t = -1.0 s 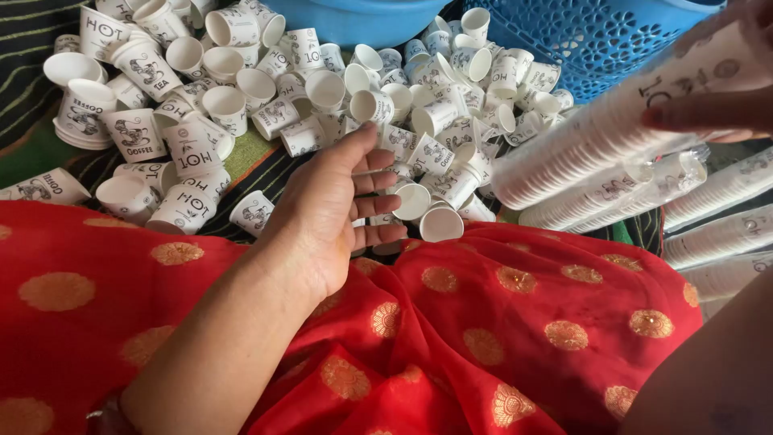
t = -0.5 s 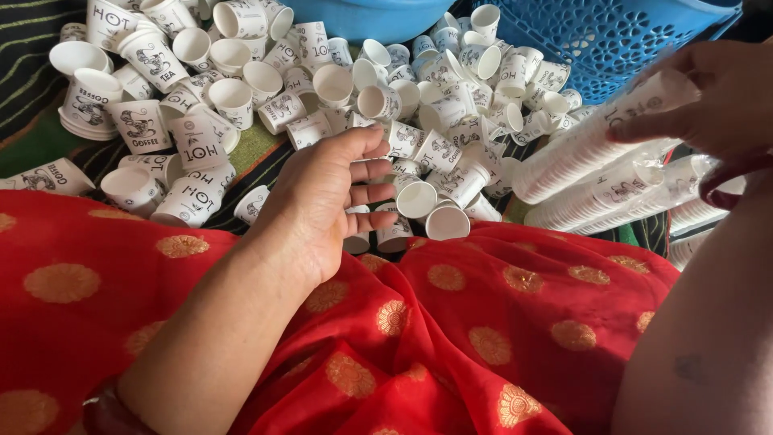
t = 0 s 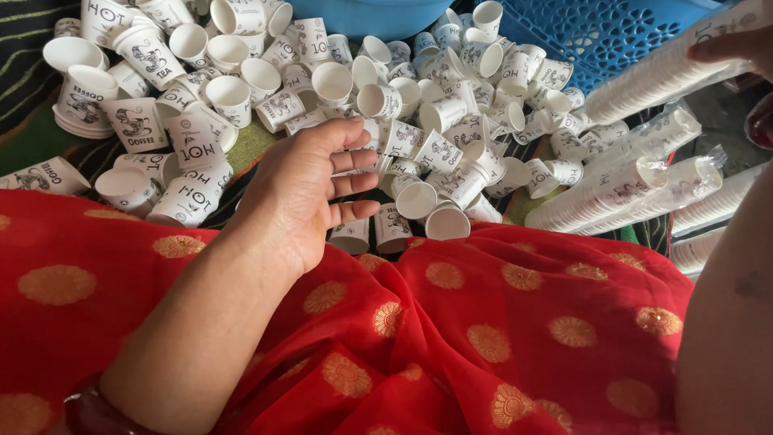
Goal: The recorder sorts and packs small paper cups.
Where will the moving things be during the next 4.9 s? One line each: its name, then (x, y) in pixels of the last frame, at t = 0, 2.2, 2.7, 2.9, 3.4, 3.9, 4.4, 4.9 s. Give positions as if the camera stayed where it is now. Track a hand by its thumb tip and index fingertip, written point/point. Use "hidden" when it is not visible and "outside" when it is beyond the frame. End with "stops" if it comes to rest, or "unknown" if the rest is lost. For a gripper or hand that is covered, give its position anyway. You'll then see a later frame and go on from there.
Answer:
plastic-wrapped sleeve of paper cups: (676, 66) hidden hidden hidden (639, 138) (636, 149) stops
white printed paper cup: hidden hidden hidden hidden (513, 179) (520, 190) (514, 189) (490, 184)
left hand: (356, 126)/(367, 140) (537, 143)/(551, 123) (506, 196)/(540, 183) (504, 192)/(503, 173) (503, 184)/(504, 158) (509, 186)/(511, 164) (504, 173)/(497, 178) (482, 171)/(480, 176)

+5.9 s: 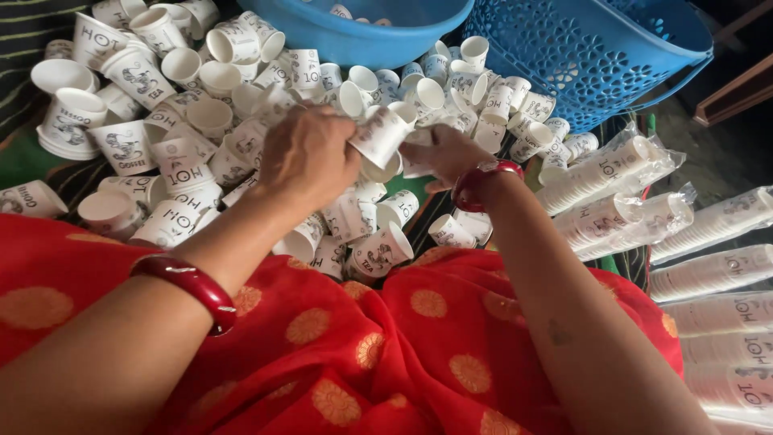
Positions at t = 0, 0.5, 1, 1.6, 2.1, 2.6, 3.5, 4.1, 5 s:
stack of nested paper cups: (417, 153) (392, 166) (356, 156) (360, 173) (349, 173) (361, 174) (364, 157) (356, 167) (355, 166)
white printed paper cup: (379, 137) (292, 144) (298, 147) (312, 160) (293, 140) (341, 150) (350, 143) (343, 154) hidden
white printed paper cup: hidden hidden hidden hidden hidden hidden (283, 145) (309, 130) (345, 158)
left hand: (347, 148)/(341, 149) (278, 144)/(272, 168) (289, 137)/(290, 127) (295, 122)/(321, 130) (324, 138)/(273, 124) (336, 147)/(329, 129) (301, 153)/(276, 105) (342, 155)/(299, 97) (307, 211)/(268, 149)
right hand: (403, 150)/(412, 142) (367, 169)/(390, 125) (332, 176)/(356, 133) (326, 197)/(366, 148) (318, 194)/(350, 144) (326, 187)/(352, 133) (344, 175)/(367, 125) (333, 182)/(355, 137) (328, 177)/(353, 140)

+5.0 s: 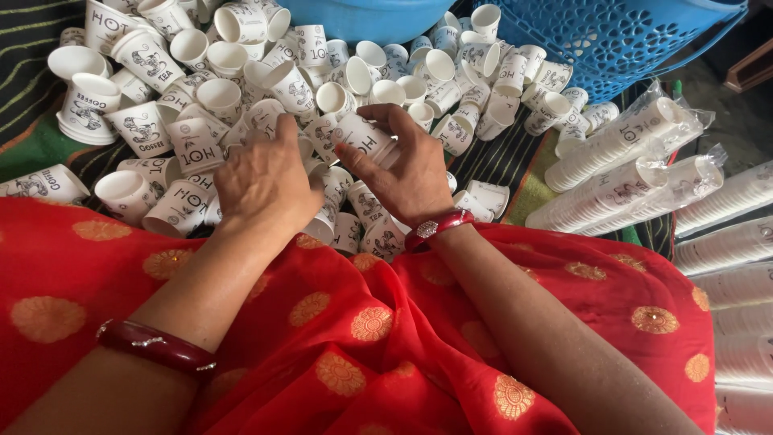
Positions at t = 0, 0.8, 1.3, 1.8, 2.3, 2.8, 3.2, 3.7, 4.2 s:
stack of nested paper cups: (366, 141) (327, 174) (337, 167) (339, 161) (332, 156) (334, 155) (338, 147) (337, 142) (335, 139)
white printed paper cup: (355, 134) (315, 171) (326, 162) (329, 157) hidden hidden hidden hidden hidden
white printed paper cup: hidden (264, 110) (274, 116) (295, 120) (310, 135) (312, 134) (319, 130) (319, 125) (318, 124)
left hand: (319, 191)/(280, 128) (305, 95)/(247, 90) (293, 95)/(251, 88) (303, 101)/(285, 110) (265, 97)/(253, 101) (287, 158)/(272, 110) (299, 183)/(298, 91) (273, 163)/(278, 154) (241, 63)/(214, 61)
right hand: (338, 153)/(364, 116) (306, 201)/(316, 142) (313, 188)/(329, 132) (313, 179)/(351, 117) (312, 180)/(330, 112) (313, 177)/(332, 111) (321, 172)/(340, 112) (320, 165)/(344, 111) (318, 166)/(341, 109)

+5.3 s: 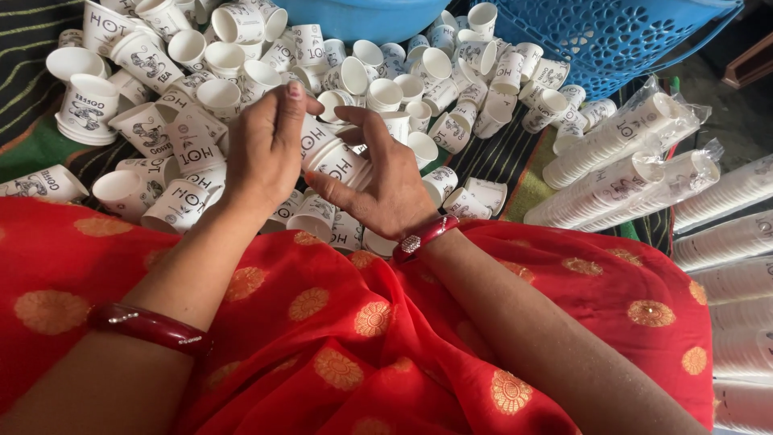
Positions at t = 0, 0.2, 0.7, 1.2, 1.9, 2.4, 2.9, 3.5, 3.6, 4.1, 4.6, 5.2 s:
stack of nested paper cups: (336, 157) (340, 159) (336, 145) (337, 145) (339, 153) (348, 148) (346, 136) stops
white printed paper cup: hidden hidden hidden (266, 109) (299, 124) (319, 128) (329, 120) stops
left hand: (291, 85)/(311, 112) (309, 93)/(322, 115) (288, 161)/(284, 111) (277, 133)/(248, 86) (291, 147)/(314, 105) (292, 150)/(330, 111) (292, 155)/(299, 74) (302, 177)/(287, 158) (312, 174)/(290, 150) (286, 150)/(289, 131) (301, 153)/(306, 148) (303, 152)/(285, 100)
right hand: (312, 184)/(342, 111) (312, 184)/(332, 119) (320, 171)/(340, 117) (321, 171)/(340, 117) (326, 175)/(339, 123) (332, 167)/(350, 118) (329, 162)/(356, 114) stops

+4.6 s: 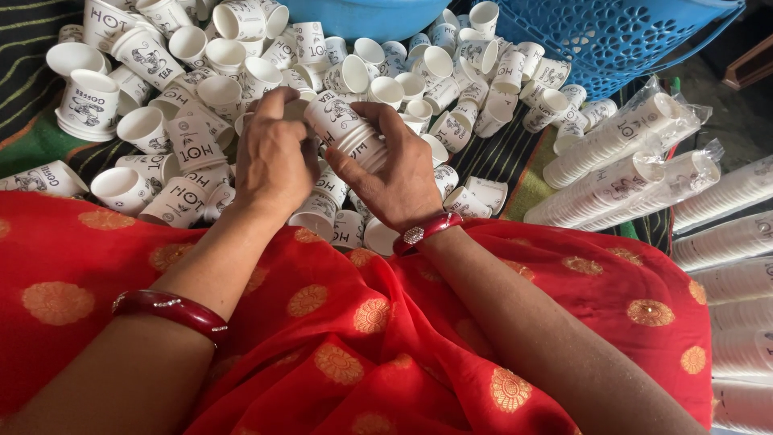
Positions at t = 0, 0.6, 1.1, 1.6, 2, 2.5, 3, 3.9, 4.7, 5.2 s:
stack of nested paper cups: (347, 134) (344, 132) (344, 131) (345, 131) (341, 135) (346, 134) (339, 129) (338, 126) (337, 129) (332, 142)
white printed paper cup: hidden (298, 132) (306, 141) (266, 98) (270, 88) (319, 110) (316, 109) (316, 106) (315, 109) (311, 126)
white printed paper cup: hidden hidden hidden hidden hidden hidden hidden hidden (285, 139) (266, 106)
left hand: (302, 152)/(306, 146) (304, 151)/(286, 98) (318, 170)/(297, 116) (301, 115)/(252, 58) (298, 84)/(261, 57) (305, 92)/(308, 100) (301, 152)/(301, 146) (277, 156)/(282, 155) (266, 124)/(262, 107) (264, 116)/(236, 81)
right hand: (330, 159)/(357, 110) (328, 160)/(354, 109) (328, 159)/(355, 107) (327, 159)/(354, 106) (326, 164)/(350, 113) (326, 160)/(353, 105) (328, 160)/(351, 104) (329, 160)/(351, 105) (328, 161)/(351, 107) (327, 171)/(344, 122)

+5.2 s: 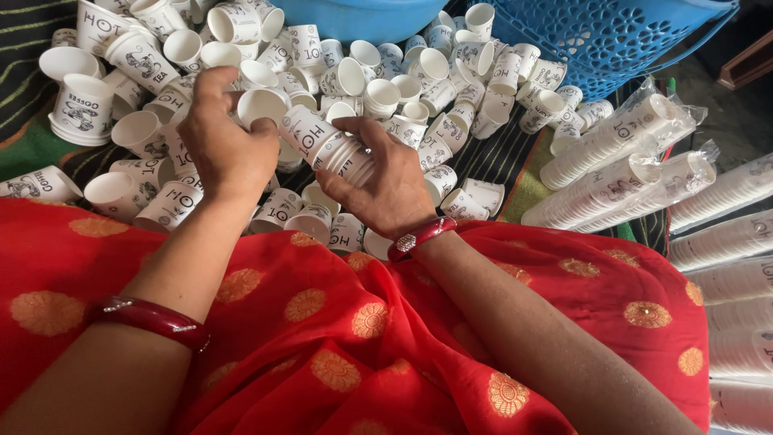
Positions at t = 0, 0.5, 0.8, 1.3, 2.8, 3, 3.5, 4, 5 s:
stack of nested paper cups: (329, 146) (336, 139) (341, 141) (345, 134) (335, 134) (336, 133) (339, 130) (345, 116) (342, 120)
white printed paper cup: (262, 110) (282, 104) (301, 102) (320, 111) (312, 112) (315, 113) hidden hidden hidden
white printed paper cup: hidden hidden hidden hidden (219, 91) (272, 93) (313, 104) (322, 90) (320, 95)
left hand: (260, 120)/(231, 85) (268, 117)/(273, 65) (292, 136)/(282, 65) (287, 132)/(258, 59) (251, 84)/(201, 71) (264, 77)/(255, 82) (289, 81)/(300, 112) (320, 104)/(311, 92) (282, 106)/(284, 120)
right hand: (323, 176)/(340, 126) (326, 167)/(349, 120) (326, 166)/(351, 119) (329, 159)/(359, 110) (325, 164)/(350, 114) (323, 164)/(349, 112) (325, 155)/(349, 102) (334, 143)/(360, 95) (333, 148)/(357, 99)

